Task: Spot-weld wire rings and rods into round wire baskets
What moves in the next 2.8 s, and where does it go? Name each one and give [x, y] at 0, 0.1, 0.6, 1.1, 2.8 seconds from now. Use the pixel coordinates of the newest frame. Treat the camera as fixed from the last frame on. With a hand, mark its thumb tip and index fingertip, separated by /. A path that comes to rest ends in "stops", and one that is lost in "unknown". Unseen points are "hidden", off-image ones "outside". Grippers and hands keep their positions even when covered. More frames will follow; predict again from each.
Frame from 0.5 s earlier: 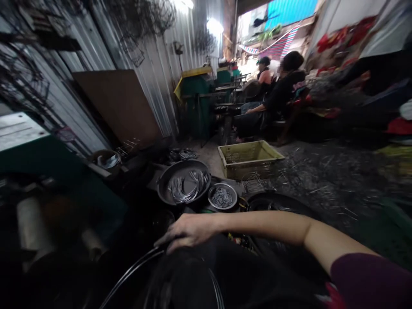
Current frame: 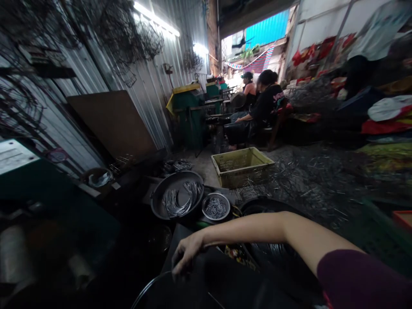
large wire ring: [177, 296] [170, 299] [155, 293] [146, 307] hidden
right hand: [175, 277]/[175, 277] [172, 277]/[172, 277] [165, 279]/[166, 278] [161, 287]/[150, 287] unknown

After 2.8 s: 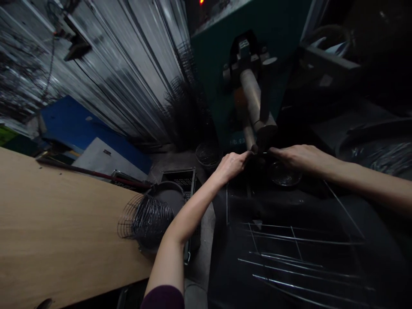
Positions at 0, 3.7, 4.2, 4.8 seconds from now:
round wire basket: [296, 249] hidden hidden [254, 177]
short wire rod: hidden hidden [348, 198] [284, 175]

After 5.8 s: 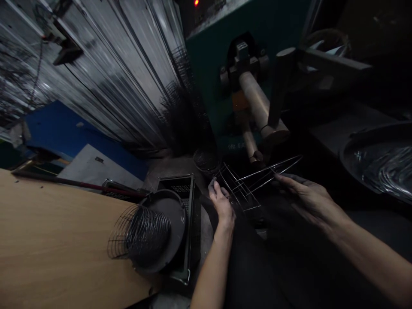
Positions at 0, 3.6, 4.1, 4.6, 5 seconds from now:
short wire rod: hidden hidden outside [376, 199] [286, 173]
right hand: [274, 176]/[274, 174] outside outside [375, 202]/[363, 199] [286, 177]/[284, 176]

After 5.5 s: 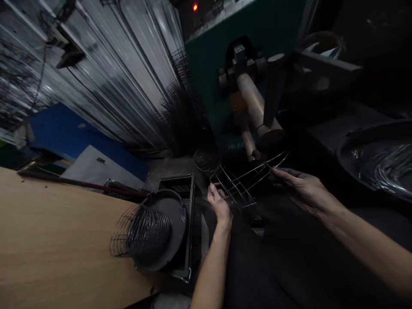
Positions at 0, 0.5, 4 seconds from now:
round wire basket: [245, 180] [246, 182] [330, 244]
left hand: [211, 183]/[218, 189] [212, 180]/[218, 186] [295, 221]/[287, 202]
right hand: [272, 172]/[270, 170] [272, 169]/[270, 167] [330, 252]/[335, 221]

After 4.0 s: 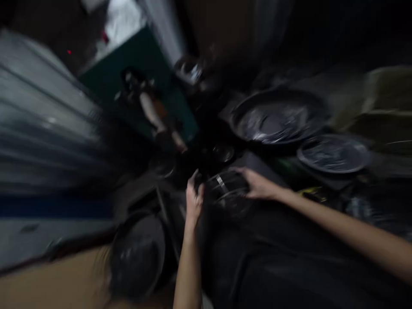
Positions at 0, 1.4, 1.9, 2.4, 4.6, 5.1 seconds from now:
round wire basket: [225, 189] [221, 181] [211, 190] [217, 190] hidden [188, 165]
curved wire piece: hidden [284, 115] hidden hidden hidden [200, 155]
left hand: [199, 187]/[196, 176] [222, 198]/[217, 173] [226, 161]/[233, 161] [218, 203]/[202, 181] unknown
right hand: [237, 195]/[229, 171] [277, 121]/[279, 121] unknown

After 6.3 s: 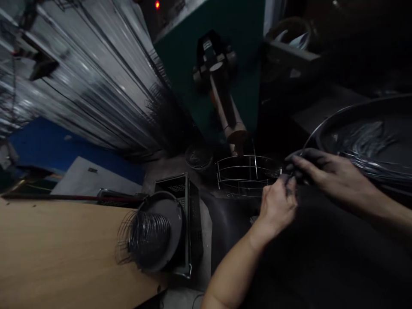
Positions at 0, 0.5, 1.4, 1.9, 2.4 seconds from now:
round wire basket: [248, 176] [251, 175] [242, 174] [255, 180] [301, 235]
curved wire piece: [283, 170] [253, 143] [253, 144] [253, 144] hidden
left hand: [295, 184]/[302, 189] [235, 173]/[218, 154] [225, 172]/[207, 156] [244, 193]/[235, 173] [255, 209]/[236, 177]
right hand: [292, 150]/[290, 154] [250, 136]/[249, 140] [232, 140]/[240, 141] [255, 132]/[256, 134] unknown

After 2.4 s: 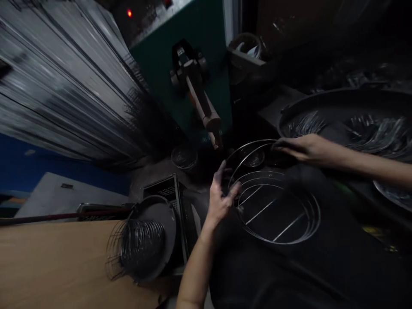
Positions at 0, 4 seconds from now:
round wire basket: [274, 197] [228, 159]
left hand: [237, 183]/[220, 162] [219, 163]/[204, 155]

